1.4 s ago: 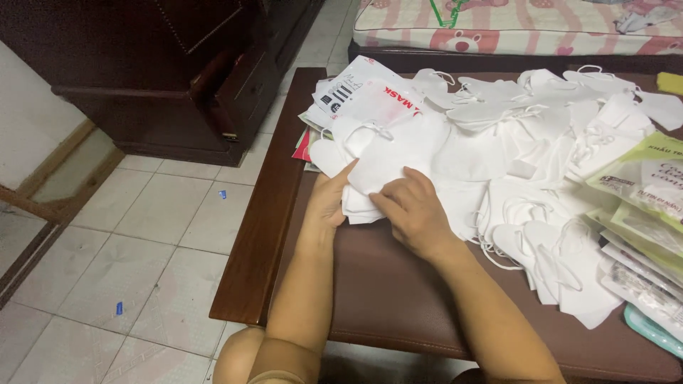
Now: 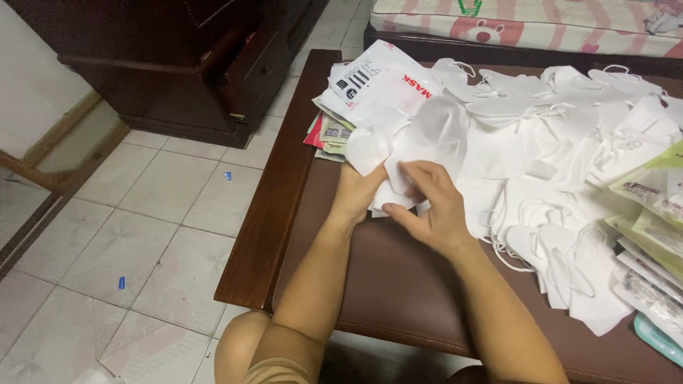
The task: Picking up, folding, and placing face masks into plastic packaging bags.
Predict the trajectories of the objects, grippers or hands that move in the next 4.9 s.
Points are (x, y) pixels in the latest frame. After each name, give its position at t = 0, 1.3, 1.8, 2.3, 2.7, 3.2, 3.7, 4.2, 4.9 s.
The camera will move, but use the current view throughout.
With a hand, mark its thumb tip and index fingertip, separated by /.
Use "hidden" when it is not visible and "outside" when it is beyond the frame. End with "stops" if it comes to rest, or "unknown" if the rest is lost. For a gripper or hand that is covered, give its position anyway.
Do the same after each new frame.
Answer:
stack of white face masks: (411, 155) (423, 174) (419, 188) (420, 188) (417, 202) (430, 189) (404, 173) (402, 174) (383, 161)
left hand: (398, 160)/(382, 147) (395, 180)/(402, 160) (388, 206)/(392, 200) (397, 218)/(400, 193) (405, 209)/(403, 192) (415, 219)/(415, 184) (383, 174)/(382, 152) (382, 171)/(375, 152) (357, 142)/(363, 140)
right hand: (384, 205)/(399, 166) (443, 172)/(453, 157) (436, 207)/(438, 184) (436, 210)/(436, 184) (435, 216)/(438, 177) (450, 215)/(450, 185) (433, 183)/(457, 163) (423, 189)/(431, 185) (425, 178)/(431, 150)

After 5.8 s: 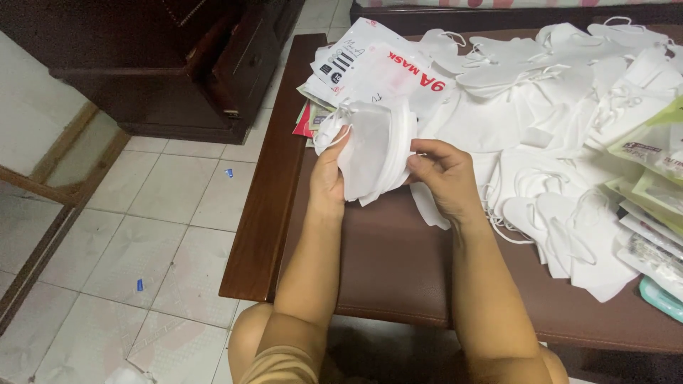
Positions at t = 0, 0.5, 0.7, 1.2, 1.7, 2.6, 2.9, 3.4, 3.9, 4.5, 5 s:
right hand: (408, 159)/(409, 146) (408, 161)/(416, 129) (410, 157)/(409, 139) (406, 161)/(420, 120) (413, 156)/(410, 141) (408, 159)/(417, 126) (412, 158)/(412, 140) (410, 157)/(412, 134) (408, 157)/(425, 115) (404, 161)/(413, 130) (398, 164)/(398, 138)

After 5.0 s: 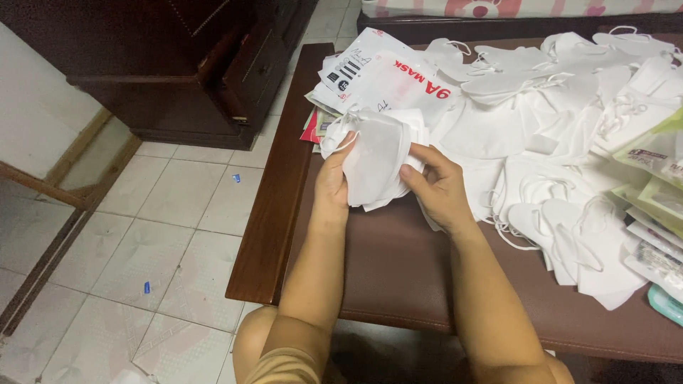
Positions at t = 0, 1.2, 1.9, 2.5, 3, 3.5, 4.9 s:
stack of white face masks: (378, 156) (380, 157) (489, 94) (377, 156) (361, 217) (361, 221) (432, 233)
white 9A MASK plastic bag: (399, 86) (399, 86) (399, 86) (399, 86) (399, 86) (398, 92) (456, 311)
white face mask: hidden hidden (432, 186) (429, 229) stops
left hand: (351, 136)/(359, 135) (354, 136)/(361, 135) (416, 173)/(412, 142) (365, 143)/(345, 135) (324, 109)/(322, 105) (348, 95)/(336, 84) (396, 239)/(393, 227)
right hand: (401, 169)/(400, 144) (399, 168)/(434, 117) (496, 134)/(531, 113) (395, 165)/(404, 144) (384, 206)/(377, 193) (379, 211)/(369, 195) (464, 254)/(470, 222)

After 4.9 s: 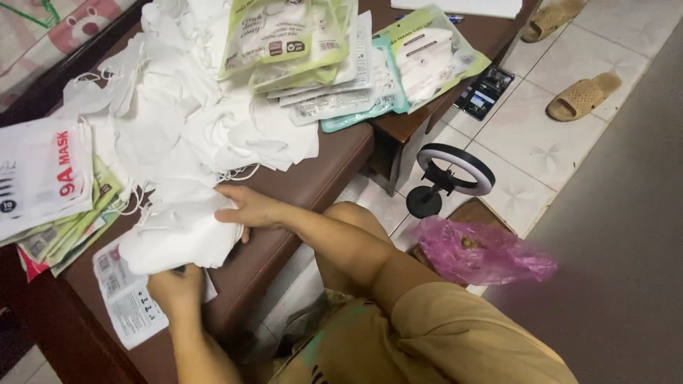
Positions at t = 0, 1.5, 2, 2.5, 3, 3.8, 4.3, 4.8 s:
stack of white face masks: (187, 233) (197, 255) (180, 244) (180, 234) hidden hidden hidden hidden
white 9A MASK plastic bag: (133, 293) (144, 291) (151, 259) (161, 246) (151, 309) (204, 343) (225, 321) (224, 313)
left hand: (190, 261)/(180, 257) (181, 268)/(178, 260) (180, 313)/(191, 317) (206, 276)/(216, 274) (170, 331)/(165, 316) (181, 371)/(175, 358) (196, 368)/(181, 354) (215, 341)/(199, 329)
right hand: (218, 219)/(206, 196) (201, 263)/(191, 241) (210, 258)/(197, 250) (217, 264)/(207, 258) (235, 264)/(212, 226) (239, 313)/(221, 302) (241, 273)/(235, 269) (266, 312)/(253, 292)

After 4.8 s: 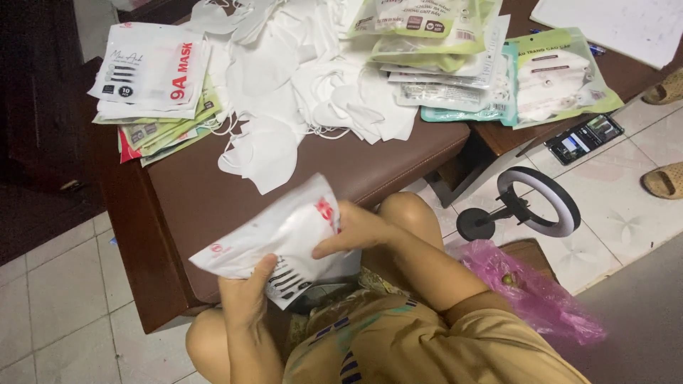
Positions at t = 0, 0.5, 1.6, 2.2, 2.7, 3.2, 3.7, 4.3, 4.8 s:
white 9A MASK plastic bag: (280, 243) (577, 51) (544, 69) stops
white face mask: (384, 109) (384, 109) (350, 113) (320, 145) (308, 162) (298, 169) (291, 172) (267, 180) (276, 183)
white face mask: hidden hidden hidden (378, 113) (378, 113) (378, 113) (378, 113) (366, 115) (339, 132)
left hand: (268, 262)/(257, 247) (228, 263)/(229, 252) (236, 215)/(237, 210) (260, 187)/(261, 183) (268, 190)/(267, 184) (267, 196)/(266, 190) (324, 213)/(276, 176) (257, 185)/(242, 173) (262, 187)/(256, 167)
right hand: (323, 256)/(315, 235) (590, 53)/(621, 25) (362, 141)/(353, 116) (291, 154)/(276, 145) (337, 197)/(327, 162) (328, 168)/(328, 140) (317, 159)/(319, 142) (379, 152)/(368, 121) (359, 139)/(355, 129)

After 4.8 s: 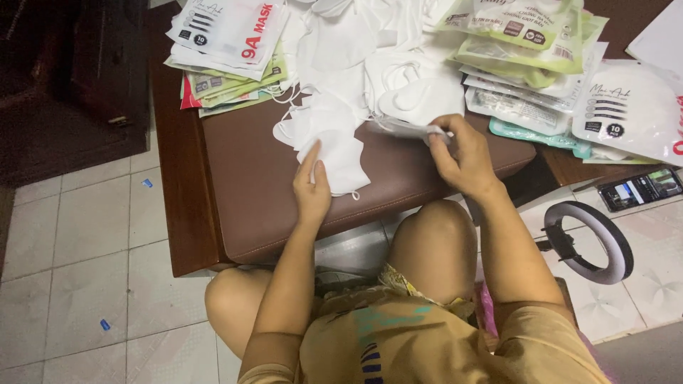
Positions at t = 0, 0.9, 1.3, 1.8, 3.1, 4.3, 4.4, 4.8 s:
white face mask: (411, 128) (336, 180) (340, 180) (340, 181) (341, 182) (325, 195) (318, 192) hidden
white face mask: (427, 98) (427, 98) (427, 98) (424, 103) (419, 117) (334, 166) (328, 174) (325, 165)
left hand: (319, 164)/(318, 143) (320, 164)/(314, 150) (321, 168)/(329, 157) (317, 167)/(323, 156) (316, 169)/(323, 158) (299, 162)/(313, 154) (292, 163)/(312, 150) (292, 164)/(307, 155)
right hand: (433, 139)/(432, 129) (348, 161)/(348, 146) (359, 148)/(361, 140) (411, 134)/(416, 118) (409, 111)/(402, 97) (369, 188)/(351, 165) (359, 202)/(338, 180) (361, 199)/(348, 165)

